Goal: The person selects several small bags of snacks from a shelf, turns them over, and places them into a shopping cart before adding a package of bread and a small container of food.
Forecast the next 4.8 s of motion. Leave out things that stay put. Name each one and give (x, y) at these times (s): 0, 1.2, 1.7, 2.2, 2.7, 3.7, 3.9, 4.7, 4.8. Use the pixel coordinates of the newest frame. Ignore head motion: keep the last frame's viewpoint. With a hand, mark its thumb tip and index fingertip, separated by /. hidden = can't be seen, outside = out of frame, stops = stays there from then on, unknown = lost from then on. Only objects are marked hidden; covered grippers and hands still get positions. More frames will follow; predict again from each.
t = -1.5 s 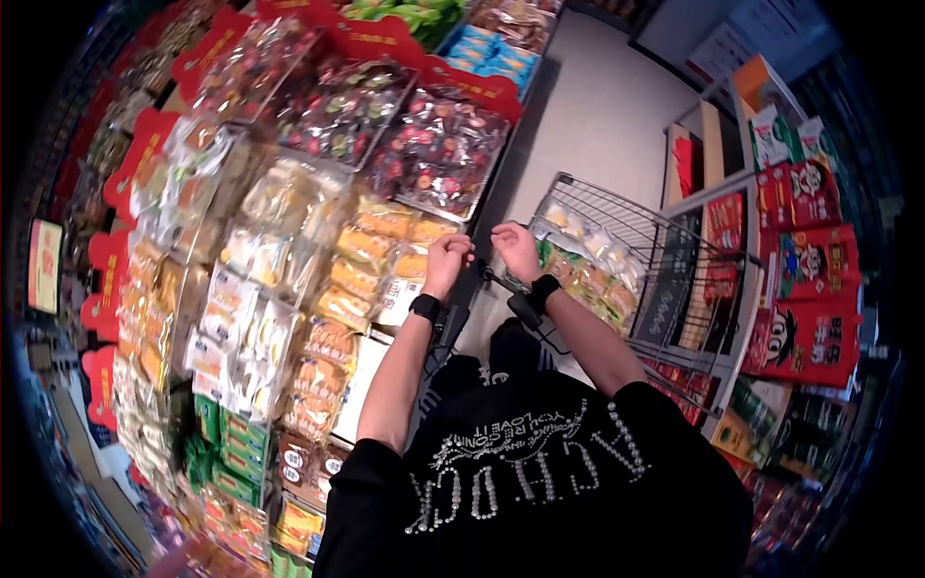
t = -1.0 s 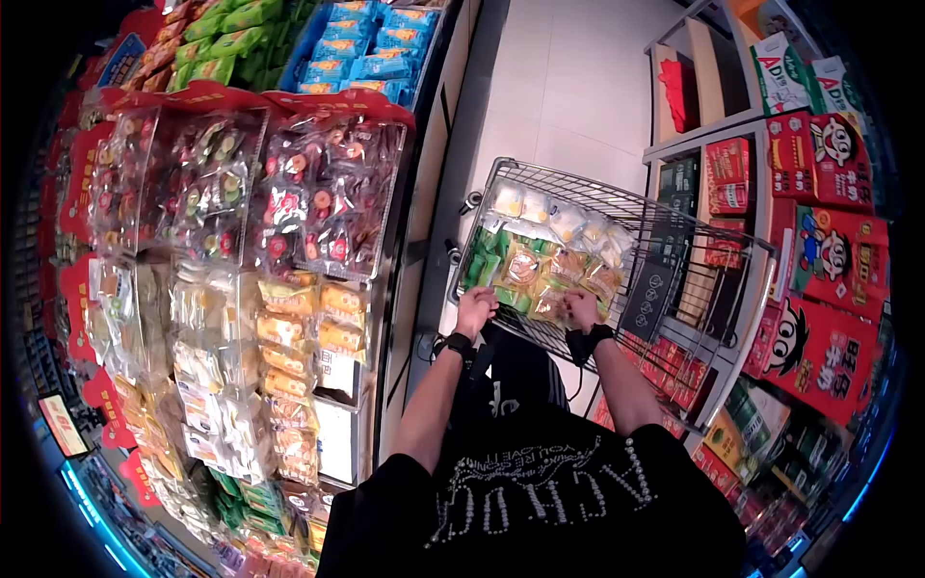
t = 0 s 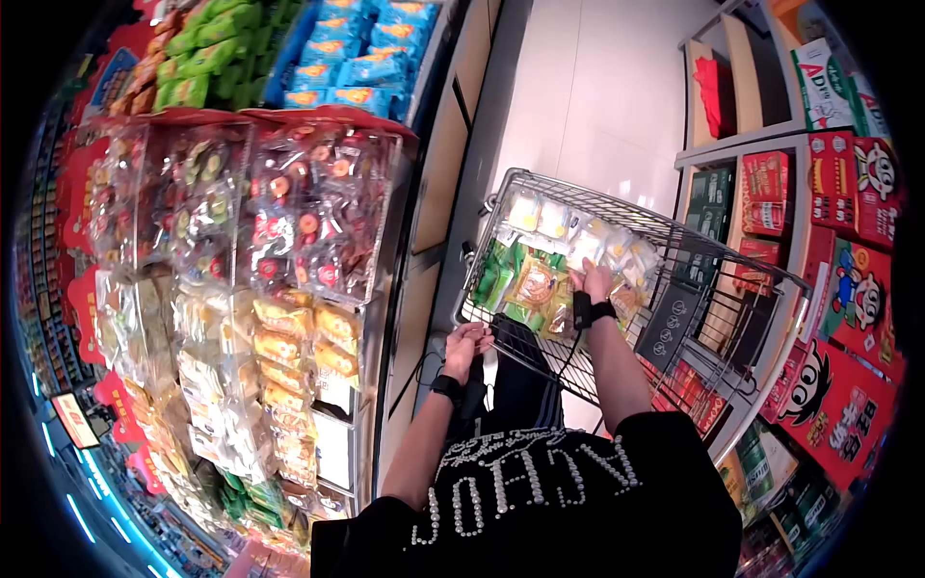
white wrapped cake packet: (587, 250) (286, 400) (287, 397) (284, 384) (218, 388) stops
left hand: (479, 327)/(483, 322) (268, 415)/(272, 403) (268, 413)/(272, 406) (264, 406)/(269, 395) (219, 419)/(218, 411) (304, 395)/(309, 388) (415, 369)/(424, 361) (488, 316)/(489, 305) (484, 314)/(484, 305)
right hand: (585, 254)/(586, 256) (284, 399)/(285, 393) (284, 397)/(284, 394) (277, 386)/(278, 381) (209, 388)/(203, 383) (335, 360)/(326, 359) (484, 337)/(474, 335) (565, 242)/(568, 243) (559, 233)/(560, 236)

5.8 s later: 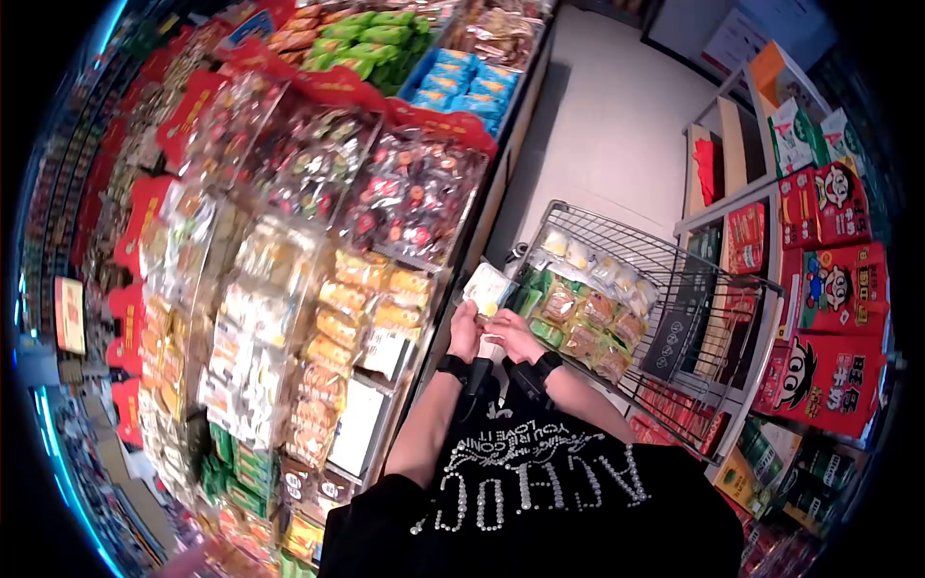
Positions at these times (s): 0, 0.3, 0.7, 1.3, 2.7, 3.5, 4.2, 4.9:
white wrapped cake packet: (487, 288) (452, 296) (435, 298) (419, 301) (247, 251) stops
left hand: (472, 297)/(482, 297) (416, 318)/(429, 314) (386, 324)/(400, 321) (367, 329)/(381, 324) (240, 270)/(240, 268) (513, 349)/(517, 347) (564, 327)/(562, 327) (568, 318)/(567, 319)
right hand: (492, 320)/(492, 310) (484, 294)/(474, 292) (444, 298)/(441, 298) (421, 298)/(420, 298) (259, 244)/(246, 239) (585, 337)/(580, 333) (620, 304)/(617, 300) (592, 282)/(592, 292)

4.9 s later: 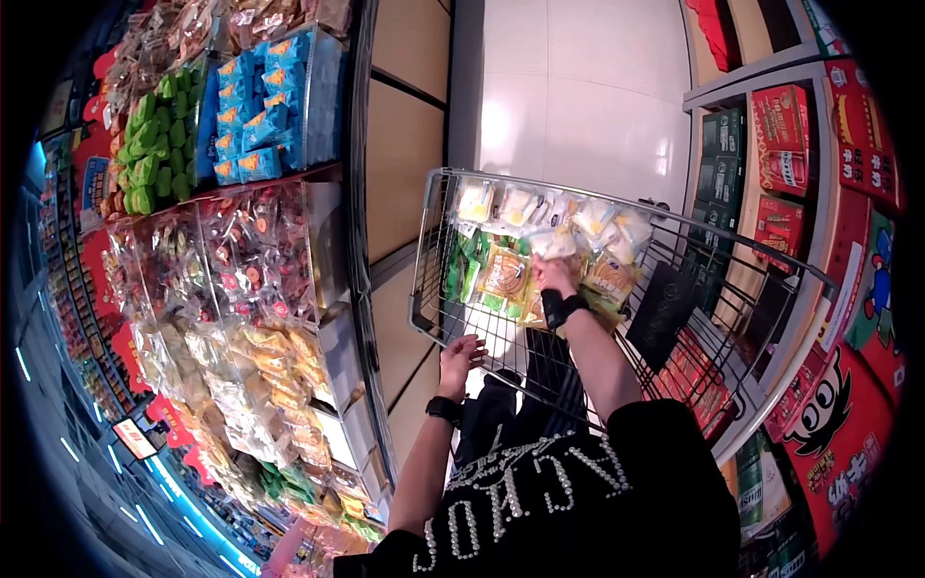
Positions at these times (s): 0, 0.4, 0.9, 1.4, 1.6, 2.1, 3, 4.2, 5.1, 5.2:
white wrapped cake packet: (552, 243) (438, 325) (397, 372) (373, 431) (345, 428) (283, 412) (213, 362) (213, 342) stops
left hand: (474, 339)/(478, 333) (426, 344)/(435, 343) (379, 393)/(384, 386) (340, 439)/(340, 427) (316, 433)/(319, 428) (277, 442)/(280, 438) (215, 396)/(212, 397) (246, 394)/(246, 386) (467, 349)/(472, 337) (477, 345)/(482, 326)
right hand: (532, 250)/(533, 264) (438, 351)/(435, 340) (411, 376)/(410, 358) (348, 434)/(344, 423) (326, 444)/(326, 432) (272, 424)/(275, 419) (197, 372)/(191, 364) (257, 363)/(252, 364) (574, 297)/(570, 288) (593, 264)/(597, 253)

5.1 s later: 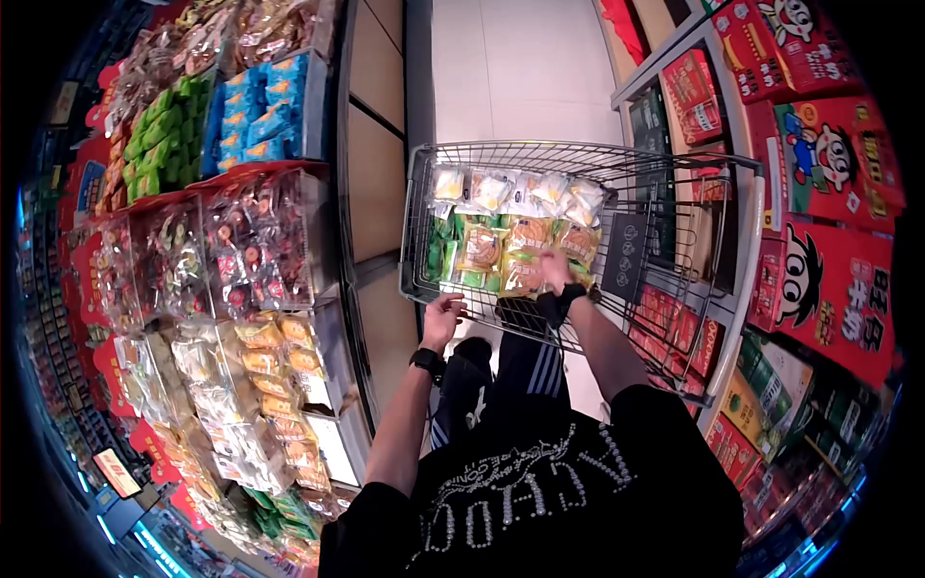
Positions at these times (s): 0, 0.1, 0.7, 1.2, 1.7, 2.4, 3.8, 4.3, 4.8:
white wrapped cake packet: (548, 189) (548, 189) (552, 188) (497, 216) (380, 309) (292, 398) (220, 363) (210, 359) (218, 357)
left hand: (457, 302)/(460, 292) (466, 298)/(467, 282) (470, 289)/(468, 275) (454, 286)/(449, 278) (372, 333)/(376, 324) (285, 419)/(286, 412) (214, 402)/(212, 397) (210, 390)/(206, 386) (276, 368)/(277, 359)
right hand: (543, 255)/(538, 249) (554, 232)/(555, 223) (546, 185)/(564, 187) (502, 212)/(502, 218) (387, 316)/(385, 302) (291, 396)/(291, 394) (207, 365)/(202, 361) (198, 362)/(193, 360) (320, 329)/(313, 330)

